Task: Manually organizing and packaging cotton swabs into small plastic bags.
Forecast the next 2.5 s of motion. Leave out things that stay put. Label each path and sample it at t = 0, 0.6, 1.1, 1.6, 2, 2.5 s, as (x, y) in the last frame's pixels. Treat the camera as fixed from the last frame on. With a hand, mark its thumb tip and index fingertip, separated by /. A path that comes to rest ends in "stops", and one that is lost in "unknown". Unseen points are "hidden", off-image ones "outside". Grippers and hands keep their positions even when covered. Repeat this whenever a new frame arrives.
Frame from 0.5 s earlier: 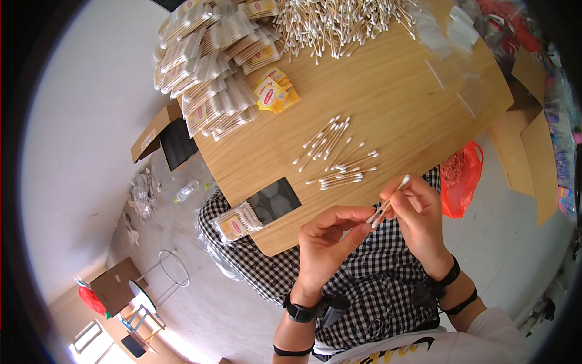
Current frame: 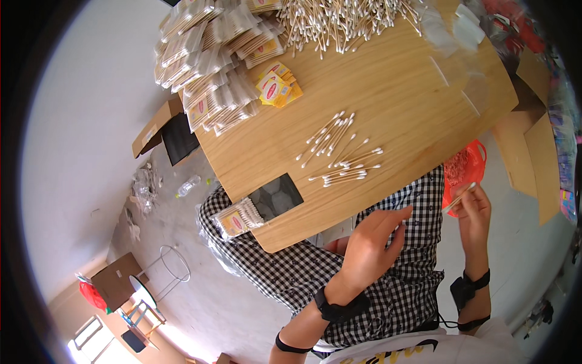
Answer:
left hand: (401, 229)/(407, 213) (351, 195)/(349, 177) (294, 171)/(274, 150) (302, 152)/(287, 121) (300, 158)/(289, 127) (331, 180)/(290, 151)
right hand: (464, 193)/(457, 195) (420, 154)/(421, 132) (348, 119)/(334, 102) (366, 137)/(354, 112) (384, 120)/(371, 93) (358, 183)/(362, 125)

